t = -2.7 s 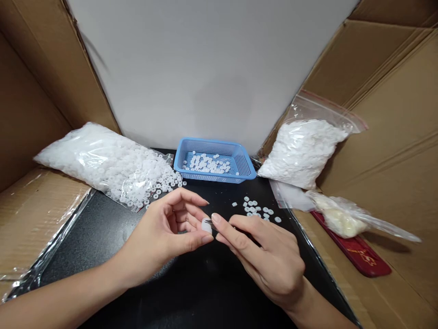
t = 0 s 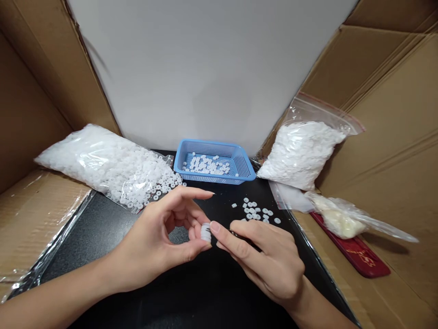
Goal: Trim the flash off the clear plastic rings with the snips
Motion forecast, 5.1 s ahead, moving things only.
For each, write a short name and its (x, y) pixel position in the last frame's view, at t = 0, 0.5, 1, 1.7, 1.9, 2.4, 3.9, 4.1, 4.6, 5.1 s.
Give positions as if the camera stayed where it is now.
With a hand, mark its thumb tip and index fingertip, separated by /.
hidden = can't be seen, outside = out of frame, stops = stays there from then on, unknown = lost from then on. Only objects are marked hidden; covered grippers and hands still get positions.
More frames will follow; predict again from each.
metal thread snips: (229, 234) (233, 237) (230, 221) (230, 243) (226, 248) (244, 224) (214, 236) (211, 237) (210, 237) (213, 239)
stack of clear plastic rings: (206, 232) (205, 232) (189, 230) (205, 243) (203, 248) (196, 240) (198, 241) stops
left hand: (213, 240)/(215, 198) (213, 239)/(216, 199) (189, 241)/(180, 198) (205, 238)/(203, 203) (208, 246)/(208, 211) (198, 248)/(199, 234) (200, 253)/(196, 226) (201, 259)/(195, 226) (203, 258)/(197, 226) (203, 257)/(198, 224)
right hand: (227, 237)/(211, 224) (232, 241)/(208, 227) (213, 221)/(216, 234) (201, 251)/(200, 244) (199, 253)/(193, 246) (226, 217)/(221, 229) (221, 243)/(217, 218) (222, 239)/(212, 220) (218, 239)/(208, 220) (216, 240)/(202, 223)

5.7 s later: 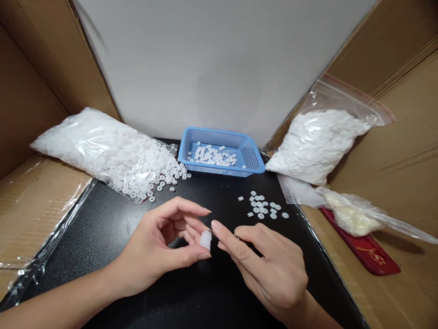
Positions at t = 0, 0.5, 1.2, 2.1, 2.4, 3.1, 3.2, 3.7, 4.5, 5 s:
metal thread snips: (223, 236) (242, 214) (225, 238) (230, 241) (237, 234) (251, 233) (242, 235) (219, 244) stops
left hand: (211, 256)/(211, 215) (206, 251)/(208, 210) (208, 250)/(205, 209) (212, 255)/(208, 215) (210, 251)/(210, 212) (207, 249)/(206, 207) (207, 247)/(207, 206) (211, 250)/(210, 207) (207, 253)/(214, 211) (210, 250)/(212, 207)
right hand: (226, 236)/(212, 222) (241, 218)/(234, 189) (224, 239)/(209, 225) (224, 242)/(209, 223) (235, 231)/(216, 215) (241, 236)/(230, 203) (239, 240)/(223, 209) (221, 247)/(210, 228) (216, 251)/(204, 235) (217, 249)/(204, 234)

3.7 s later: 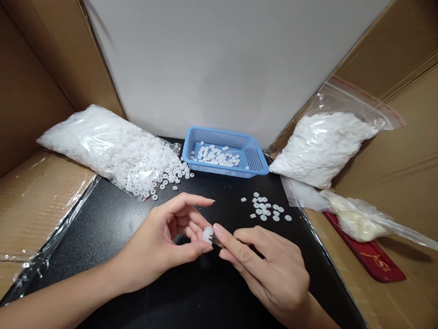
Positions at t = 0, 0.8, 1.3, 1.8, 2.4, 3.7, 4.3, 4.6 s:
metal thread snips: (223, 244) (221, 247) (221, 245) (222, 247) hidden (234, 221) stops
left hand: (215, 249)/(214, 207) (210, 252)/(218, 211) (214, 249)/(216, 207) (212, 253)/(218, 208) (207, 242)/(222, 208) (216, 243)/(221, 209) (209, 243)/(222, 213) (210, 243)/(220, 208)
right hand: (226, 246)/(214, 228) (219, 250)/(208, 234) (220, 249)/(208, 233) (220, 249)/(208, 235) (241, 222)/(225, 206) (220, 226)/(217, 222) (222, 227)/(215, 226) (216, 235)/(214, 222)

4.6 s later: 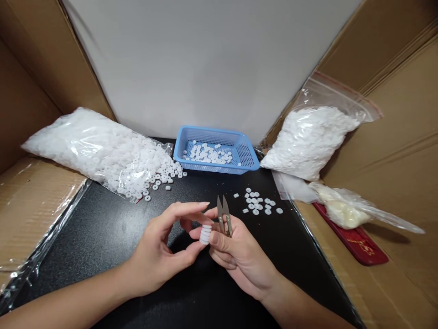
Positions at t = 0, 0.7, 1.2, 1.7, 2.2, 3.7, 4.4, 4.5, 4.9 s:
metal thread snips: (224, 218) (227, 215) (225, 217) (226, 217) (229, 214) (165, 188) (146, 183) (152, 188) (184, 190)
heap of loose plastic rings: hidden hidden hidden hidden (154, 176) (146, 179) (132, 185) (140, 200) (157, 217)
left hand: (201, 241)/(207, 205) (205, 243)/(212, 209) (206, 241)/(204, 198) (205, 245)/(207, 204) (203, 235)/(207, 207) (145, 193)/(147, 176) (142, 197)/(130, 171) (159, 215)/(138, 178) (176, 230)/(160, 187)
right hand: (204, 232)/(205, 219) (209, 228)/(209, 220) (207, 227)/(209, 220) (210, 226)/(209, 221) (211, 219)/(211, 218) (165, 192)/(155, 184) (134, 186)/(132, 174) (140, 191)/(138, 181) (170, 213)/(160, 212)

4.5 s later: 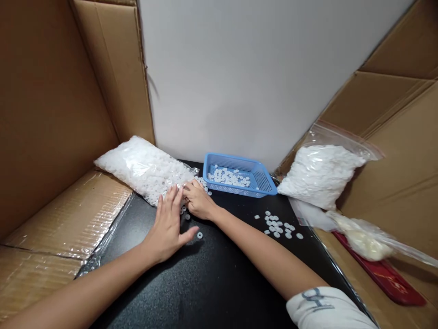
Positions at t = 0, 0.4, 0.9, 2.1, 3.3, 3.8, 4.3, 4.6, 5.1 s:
metal thread snips: (186, 199) (216, 203) (263, 208) (250, 211) (238, 223) (225, 206) (202, 193) (194, 189) (196, 187)
heap of loose plastic rings: (184, 207) (201, 221) (208, 210) (208, 210) (204, 202) (210, 204) stops
single clear plastic ring: hidden hidden hidden hidden hidden hidden (227, 225) (216, 225) (270, 208)
left hand: (196, 222)/(185, 188) (208, 239)/(201, 198) (221, 307)/(245, 269) (233, 265)/(251, 237) (213, 217)/(222, 206) (211, 218)/(217, 201) (195, 201)/(201, 200) (193, 198)/(195, 197) (193, 196)/(195, 195)
right hand: (177, 201)/(175, 192) (206, 221)/(196, 220) (254, 197)/(238, 201) (240, 204)/(228, 214) (237, 206)/(222, 223) (220, 203)/(213, 206) (231, 235)/(226, 219) (212, 228)/(212, 224) (234, 228)/(231, 207)

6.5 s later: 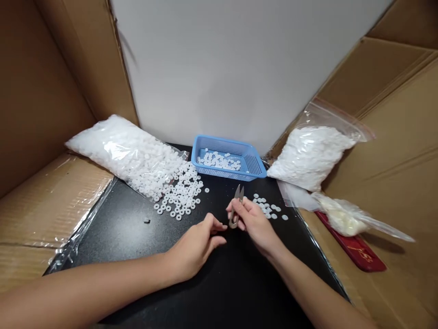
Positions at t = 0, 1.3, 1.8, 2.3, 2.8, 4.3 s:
metal thread snips: (236, 207) (247, 199) stops
short stack of clear plastic rings: hidden (208, 195) (203, 206) (204, 207) (204, 211) (204, 217)
left hand: (223, 236)/(223, 237) (204, 197)/(202, 198) (209, 206)/(204, 190) (208, 205)/(208, 194) (206, 205)/(208, 193) (208, 212)/(206, 200)
right hand: (230, 200)/(223, 214) (210, 198)/(210, 198) (204, 205)/(204, 203) (202, 209)/(203, 205) (200, 215)/(203, 210) (200, 223)/(202, 215)

